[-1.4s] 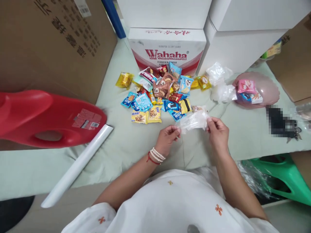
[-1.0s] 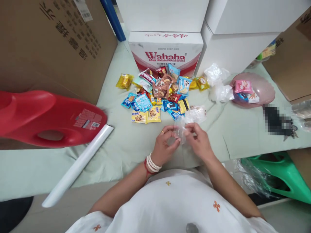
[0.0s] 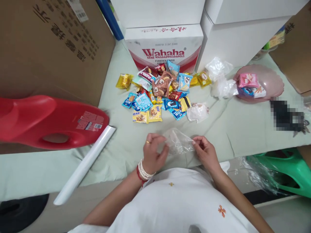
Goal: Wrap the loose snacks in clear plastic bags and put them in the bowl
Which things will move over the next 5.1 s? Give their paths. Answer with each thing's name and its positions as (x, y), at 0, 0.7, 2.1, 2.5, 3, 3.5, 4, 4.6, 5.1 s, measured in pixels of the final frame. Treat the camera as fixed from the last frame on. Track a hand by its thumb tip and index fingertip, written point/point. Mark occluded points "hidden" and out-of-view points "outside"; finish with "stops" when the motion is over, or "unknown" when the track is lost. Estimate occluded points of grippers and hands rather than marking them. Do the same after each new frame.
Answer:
clear plastic bag: (180, 142) (188, 134) (187, 142) (169, 139) (189, 148) (183, 144) (181, 142) (181, 142) (180, 145)
brown snack packet: (159, 88) (159, 88) (159, 88) (159, 88) (159, 88) (159, 88) (159, 88) (168, 109) (176, 139)
left hand: (170, 144)/(167, 140) (167, 132)/(163, 140) (181, 135)/(183, 140) (150, 137)/(150, 136) (169, 143)/(172, 131) (161, 145)/(165, 139) (166, 152)/(166, 139) (164, 151)/(166, 139) (160, 165)/(168, 154)
right hand: (192, 142)/(192, 142) (197, 142)/(195, 146) (192, 145)/(193, 139) (193, 132)/(194, 134) (206, 137)/(207, 140) (173, 108)/(172, 110) (173, 108)/(172, 102) (168, 117)/(160, 101) (197, 167)/(190, 154)

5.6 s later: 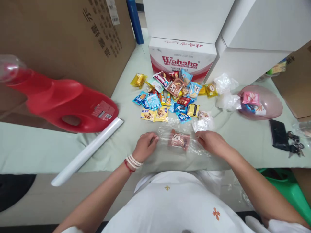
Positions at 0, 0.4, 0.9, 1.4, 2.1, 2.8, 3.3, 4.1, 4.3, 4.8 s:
clear plastic bag: (180, 140) (182, 140) (171, 137) (182, 141) (189, 140) (188, 148) (257, 119) (264, 103) stops
brown snack packet: (179, 140) (179, 140) (174, 138) (182, 141) (189, 141) (188, 148) (257, 119) (264, 103) stops
left hand: (158, 138)/(156, 142) (167, 133)/(161, 118) (158, 134)/(161, 133) (180, 139)/(186, 137) (183, 140)/(181, 138) (191, 156)/(194, 131) (162, 140)/(159, 138) (159, 144)/(161, 143) (164, 140)/(165, 142) (193, 127)/(188, 129)
right hand: (198, 138)/(196, 140) (185, 125)/(182, 121) (181, 149)/(170, 144) (187, 148)/(180, 145) (195, 143)/(189, 139) (190, 143)/(189, 135) (272, 112)/(274, 106) (236, 108)/(233, 108) (210, 125)/(210, 126) (203, 127)/(201, 128)

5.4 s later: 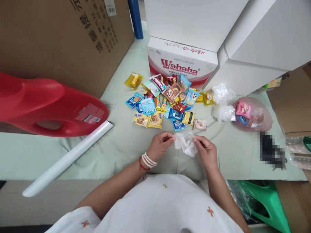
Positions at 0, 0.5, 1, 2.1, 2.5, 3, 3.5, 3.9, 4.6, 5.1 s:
clear plastic bag: (185, 140) (178, 140) (186, 135) (184, 138) (177, 129) (174, 132) (167, 136) (163, 141) (175, 147) (179, 151)
clear plastic bag: (190, 150) (190, 150) (190, 150) (190, 150) (189, 150) (205, 132) stops
left hand: (177, 138)/(174, 140) (170, 160)/(160, 164) (180, 130)/(179, 137) (164, 124)/(160, 129) (156, 124)/(151, 127) (156, 127)/(153, 131) (142, 120)/(145, 128) (147, 127)/(146, 132) (154, 144)/(145, 134) (148, 157)/(160, 149)
right hand: (195, 140)/(192, 139) (196, 138)/(192, 136) (206, 132)/(203, 129) (211, 135)/(211, 138) (190, 149)/(191, 141) (185, 135)/(179, 137) (180, 137)/(177, 140) (183, 143)/(180, 145) (198, 143)/(197, 149) (211, 136)/(212, 141)

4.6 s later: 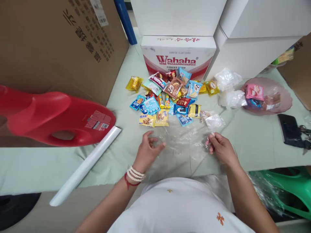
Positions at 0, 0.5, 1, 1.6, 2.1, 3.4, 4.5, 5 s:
clear plastic bag: (185, 141) (191, 145) (191, 145) (191, 145) (187, 152) (183, 136) (185, 141) (188, 139)
light blue snack packet: (194, 89) (194, 89) (200, 89) (184, 146) (185, 142) stops
left hand: (163, 141)/(153, 133) (160, 156)/(170, 146) (167, 155)/(170, 145) (167, 157)/(168, 142) (157, 174)/(169, 158) (161, 135)/(159, 137) (154, 132)/(157, 128) (182, 140)/(186, 142)
right hand: (209, 134)/(209, 140) (223, 124)/(225, 129) (195, 93)/(200, 95) (183, 153)/(183, 143) (206, 174)/(202, 172) (205, 132)/(208, 134) (183, 152)/(177, 150) (187, 154)/(178, 152)

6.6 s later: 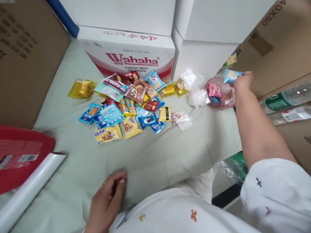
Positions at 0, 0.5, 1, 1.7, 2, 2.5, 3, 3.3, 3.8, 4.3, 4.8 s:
clear plastic bag: (184, 122) (184, 122) (186, 125) (170, 149) (166, 143) (167, 148) (163, 145) (161, 141) (159, 132) (159, 140) (152, 144)
left hand: (124, 180)/(125, 176) (125, 182)/(130, 178) (135, 171)/(138, 170) (167, 144)/(165, 141) (157, 141)/(155, 142) (161, 155)/(160, 160) (160, 140)/(161, 142) (157, 137)/(159, 139) (145, 135)/(148, 135) (143, 147)/(145, 131) (131, 125)/(136, 134)

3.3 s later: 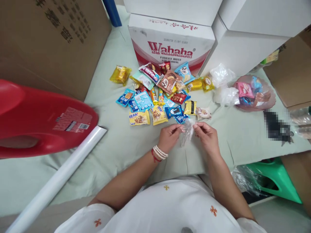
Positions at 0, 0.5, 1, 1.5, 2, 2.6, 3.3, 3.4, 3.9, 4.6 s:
clear plastic bag: (187, 131) (190, 122) (188, 130) (179, 133) (192, 134) (193, 134) (193, 140) (189, 138) (189, 139) (193, 141)
left hand: (184, 127)/(185, 129) (178, 123)/(177, 124) (173, 134)/(176, 119) (163, 111)/(164, 121) (158, 112)/(167, 118) (177, 119)/(177, 121) (171, 120)/(168, 124) (166, 118)/(159, 118) (184, 142)/(177, 141) (186, 151)/(175, 155)
right hand: (193, 125)/(193, 126) (212, 129)/(209, 125) (196, 123)/(197, 124) (195, 142)/(196, 145) (212, 135)/(214, 130) (204, 126)/(205, 127) (211, 124)/(213, 128) (206, 126)/(208, 129) (207, 129)/(207, 132) (211, 128)/(211, 131)

